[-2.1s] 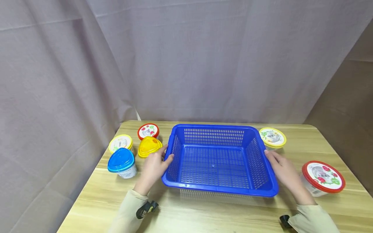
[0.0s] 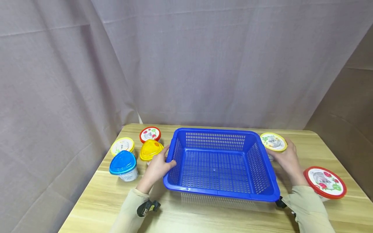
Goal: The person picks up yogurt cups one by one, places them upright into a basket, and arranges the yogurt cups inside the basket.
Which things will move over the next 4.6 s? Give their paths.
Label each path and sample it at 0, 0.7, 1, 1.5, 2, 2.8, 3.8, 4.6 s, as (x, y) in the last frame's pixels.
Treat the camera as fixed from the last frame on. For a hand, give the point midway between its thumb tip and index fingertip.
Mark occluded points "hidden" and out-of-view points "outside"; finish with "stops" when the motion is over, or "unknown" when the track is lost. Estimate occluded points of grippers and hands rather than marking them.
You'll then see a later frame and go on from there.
yogurt cup with round yellow-rimmed lid: (272, 146) (272, 145) (272, 145) (277, 142) (281, 135) (274, 124) (274, 117) (255, 115)
right hand: (282, 143) (279, 143) (281, 143) (285, 139) (292, 133) (285, 122) (284, 114) (267, 112)

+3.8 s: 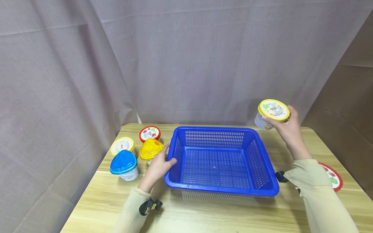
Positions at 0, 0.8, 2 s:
yogurt cup with round yellow-rimmed lid: (272, 114) (254, 112) (224, 113)
right hand: (282, 111) (265, 110) (234, 109)

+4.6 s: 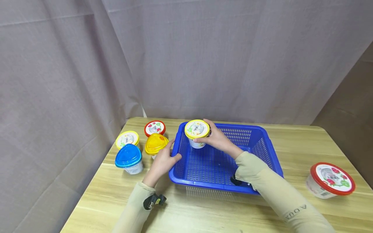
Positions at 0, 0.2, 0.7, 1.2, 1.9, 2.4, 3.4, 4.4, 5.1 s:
yogurt cup with round yellow-rimmed lid: (197, 133) (196, 135) (196, 137) (195, 139) (194, 140) stops
right hand: (206, 129) (204, 131) (204, 133) (202, 135) (203, 137) (203, 138) (204, 139) (207, 129) (221, 122)

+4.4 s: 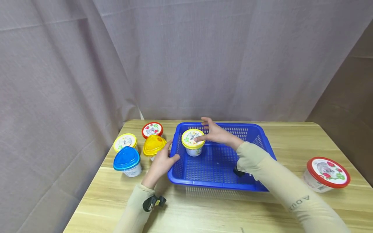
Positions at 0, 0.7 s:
right hand: (204, 128) (218, 121)

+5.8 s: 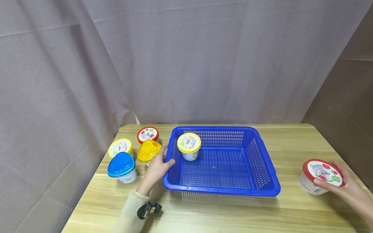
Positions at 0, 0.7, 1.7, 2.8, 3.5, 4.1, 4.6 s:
yogurt cup with round red-rimmed lid: (321, 177) (318, 176) (319, 159) (292, 140) (259, 139) (238, 140) (226, 143)
right hand: (327, 168) (324, 171) (331, 153) (303, 133) (271, 130) (248, 133) (235, 135)

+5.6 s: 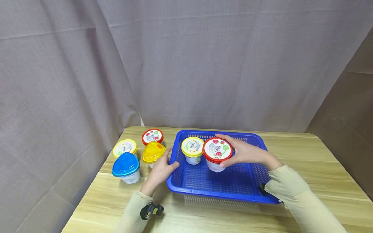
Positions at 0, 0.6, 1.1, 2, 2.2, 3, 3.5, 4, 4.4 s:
yogurt cup with round red-rimmed lid: (217, 153) (208, 163) (199, 167) (194, 173) (194, 173) (191, 172) stops
right hand: (223, 149) (213, 158) (205, 163) (200, 169) (200, 171) (198, 168) (198, 168) (198, 168) (200, 166)

